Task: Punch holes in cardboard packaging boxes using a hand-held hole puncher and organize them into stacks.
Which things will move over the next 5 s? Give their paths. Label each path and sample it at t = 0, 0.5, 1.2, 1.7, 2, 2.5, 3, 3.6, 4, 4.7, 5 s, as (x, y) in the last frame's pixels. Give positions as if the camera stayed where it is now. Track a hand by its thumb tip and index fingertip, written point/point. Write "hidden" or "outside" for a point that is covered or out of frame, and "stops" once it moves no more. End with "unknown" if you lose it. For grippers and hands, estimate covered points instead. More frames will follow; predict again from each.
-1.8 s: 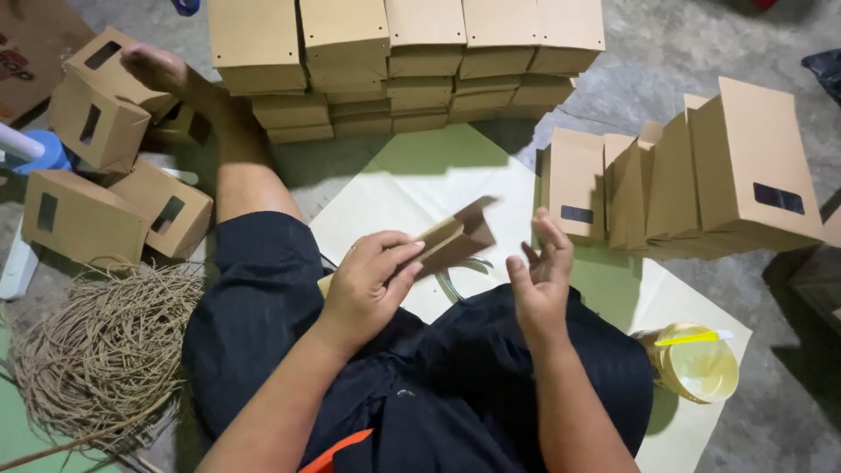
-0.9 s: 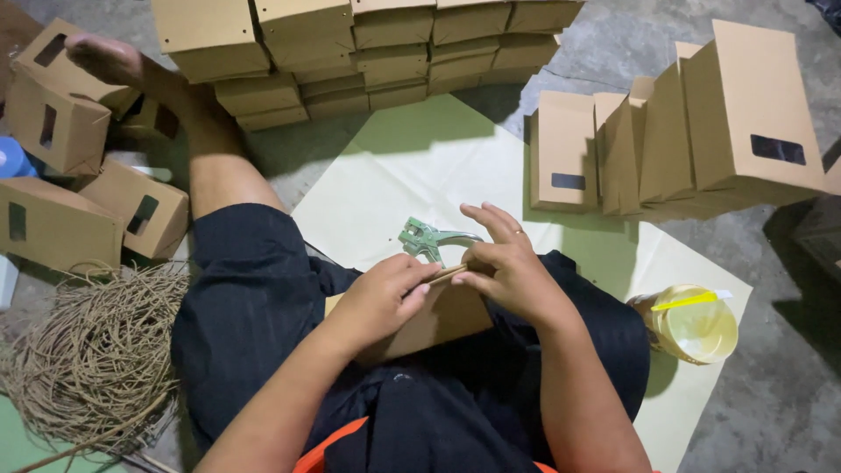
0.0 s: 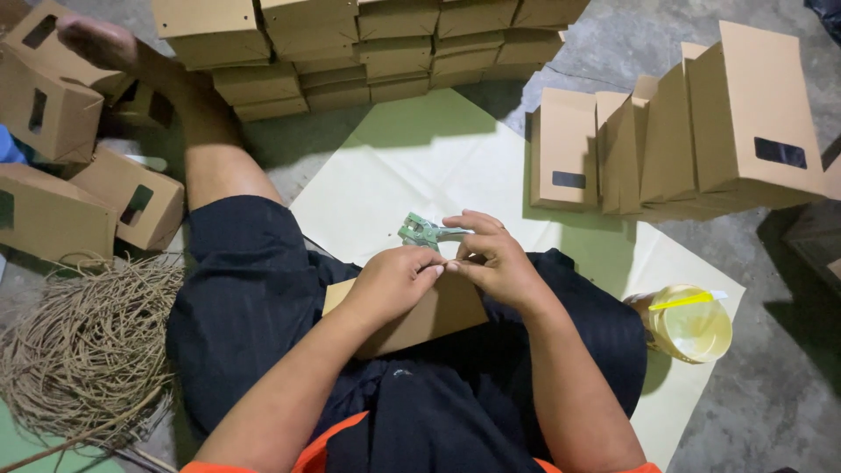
brown cardboard window box: (431, 315) (421, 308) (418, 232) (414, 230) (423, 232) (434, 248) (438, 260) (429, 265) (427, 261) (424, 274) (421, 295)
left hand: (438, 267)/(447, 261) (418, 267)/(422, 268) (371, 219)/(379, 218) (377, 222)/(386, 217) (382, 223)/(388, 218) (392, 230)/(394, 227) (405, 238)/(408, 238) (395, 229)/(403, 235) (392, 230)/(399, 238) (396, 235)/(400, 253) (401, 257)/(397, 270)
right hand: (446, 269)/(458, 265) (448, 258)/(452, 255) (443, 257)/(458, 203) (445, 248)/(457, 229) (469, 233)/(484, 202) (476, 228)/(476, 210) (483, 213)/(474, 207) (473, 224)/(475, 214) (475, 227)/(477, 232) (472, 225)/(489, 210) (462, 241)/(461, 232)

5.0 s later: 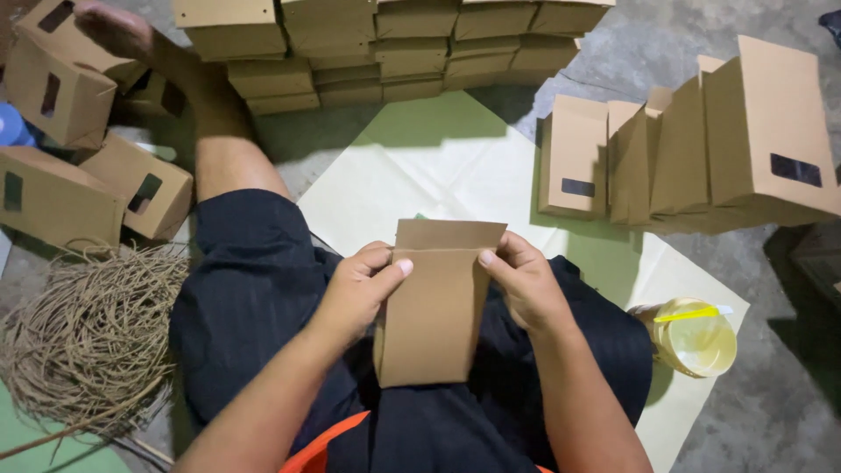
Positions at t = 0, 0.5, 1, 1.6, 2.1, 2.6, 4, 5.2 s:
brown cardboard window box: (434, 305) (427, 333) (421, 350) (420, 339) (438, 300) (446, 264) (364, 129) (324, 82)
metal hole puncher: hidden (431, 231) (431, 231) (431, 231) (431, 231) (431, 231) (431, 245) (473, 209)
left hand: (415, 265)/(410, 278) (411, 282)/(408, 290) (383, 284)/(420, 273) (399, 289)/(389, 224) (434, 290)/(454, 268) (427, 282)/(441, 274) (405, 206)/(384, 212) (394, 167)/(371, 143)
right hand: (477, 251)/(476, 243) (473, 279)/(462, 269) (465, 288)/(446, 273) (464, 278)/(456, 240) (452, 270)/(452, 271) (479, 257)/(480, 258) (436, 222)/(435, 216) (458, 274)/(450, 229)

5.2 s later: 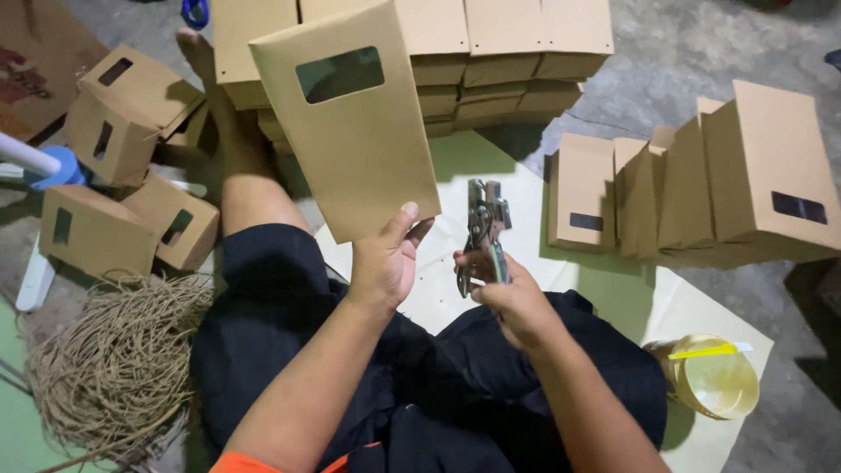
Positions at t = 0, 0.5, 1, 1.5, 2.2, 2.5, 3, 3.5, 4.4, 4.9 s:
brown cardboard window box: (352, 129) (385, 146) (401, 153) (402, 156) (411, 162) (409, 158) (419, 165) (425, 173) (376, 155) (447, 166)
metal hole puncher: (485, 239) (474, 260) (477, 270) (477, 270) (479, 266) (477, 267) (471, 265) (467, 268) (461, 260) (468, 275)
left hand: (412, 202)/(391, 180) (435, 219)/(423, 203) (449, 222)/(432, 198) (453, 228)/(434, 202) (462, 239)/(444, 213) (464, 235)/(445, 208) (460, 237)/(441, 217) (464, 233)/(448, 222) (421, 216)/(406, 198) (465, 238)/(451, 220)
right hand: (471, 300)/(463, 258) (465, 318)/(455, 278) (476, 315)/(457, 276) (476, 315)/(457, 279) (472, 307)/(460, 277) (473, 306)/(466, 293) (449, 290)/(454, 274) (448, 295)/(452, 289) (464, 283)/(474, 247) (482, 237)/(478, 235)

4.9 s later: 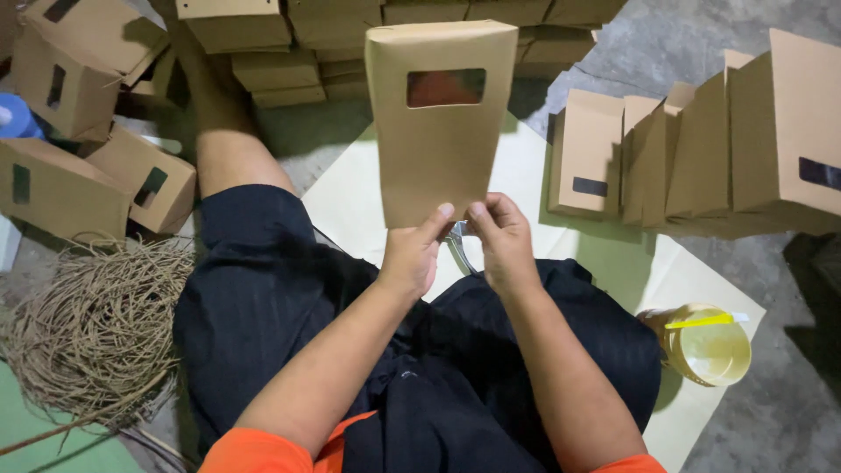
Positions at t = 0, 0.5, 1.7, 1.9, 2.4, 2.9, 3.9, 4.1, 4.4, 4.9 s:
brown cardboard window box: (438, 125) (465, 114) (400, 132) (380, 129) (366, 108) (384, 104) (394, 104) (401, 113) (428, 96) (495, 78)
metal hole puncher: (459, 244) (459, 244) (451, 229) (454, 228) (429, 229) (431, 231) (429, 226) (427, 228) (432, 217) (456, 196)
left hand: (456, 205)/(441, 185) (447, 199)/(446, 198) (398, 205)/(394, 197) (385, 202)/(381, 196) (380, 183)/(375, 174) (392, 182)/(386, 173) (402, 186)/(397, 176) (403, 191)/(398, 183) (413, 204)/(384, 178) (478, 254)/(437, 204)
right hand: (474, 204)/(469, 202) (472, 208)/(473, 205) (454, 278)/(470, 241) (464, 268)/(471, 242) (438, 274)/(432, 258) (437, 273)/(425, 250) (412, 258)/(440, 206) (417, 267)/(421, 237) (420, 253)/(423, 228) (442, 238)/(445, 214)

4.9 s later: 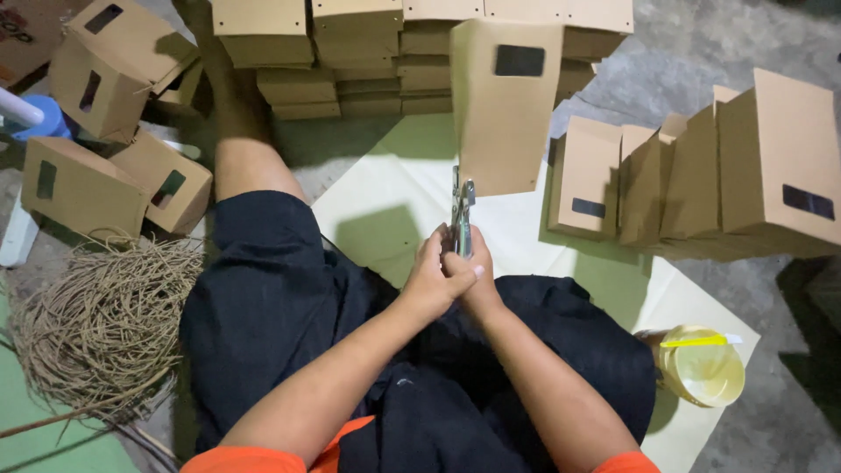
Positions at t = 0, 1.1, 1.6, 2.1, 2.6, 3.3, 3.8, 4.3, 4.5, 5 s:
brown cardboard window box: (505, 108) (428, 87) (418, 181) (445, 255) (732, 18) (626, 79) (624, 88) stops
metal hole puncher: (461, 217) (445, 230) (462, 250) stops
brown cardboard window box: (586, 177) (586, 177) (586, 177) (586, 177) (586, 177) (586, 177) (586, 177) (586, 177) (603, 181) (457, 179)
left hand: (482, 273)/(443, 224) (417, 129)/(425, 128) (366, 206)/(376, 198) (348, 206)/(384, 201) (390, 213)/(371, 190) (399, 206)/(380, 186) (406, 218)/(388, 196) (404, 228)/(388, 207) (405, 238)/(392, 211) (493, 204)/(429, 185)
right hand: (447, 257)/(450, 234) (448, 265)/(457, 218) (495, 209)/(498, 199) (538, 237)/(539, 218) (737, 45)/(709, 42) (598, 86)/(631, 89) (581, 168)/(604, 156) (572, 225)/(606, 206) (571, 227)/(606, 205) (472, 260)/(491, 195)

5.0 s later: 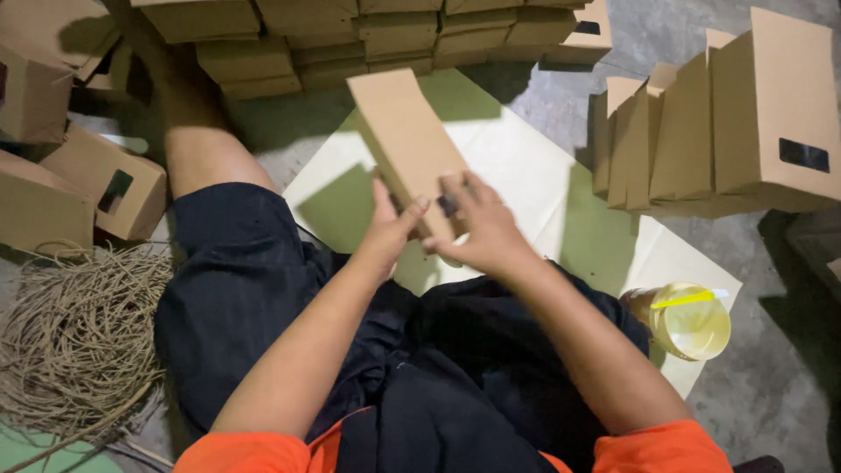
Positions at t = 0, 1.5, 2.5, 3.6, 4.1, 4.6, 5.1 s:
brown cardboard window box: (413, 155) (326, 163) (322, 161) (321, 162) (300, 165) (305, 162) (311, 162)
left hand: (442, 188)/(377, 168) (309, 200)/(276, 170) (308, 198)/(275, 169) (308, 201)/(278, 172) (302, 200)/(275, 172) (305, 201)/(281, 172) (309, 200)/(282, 171)
right hand: (427, 247)/(443, 175) (422, 220)/(423, 218) (421, 243)/(410, 239) (433, 256)/(426, 258) (416, 249)/(412, 239) (606, 241)/(602, 246) (566, 228)/(564, 226)

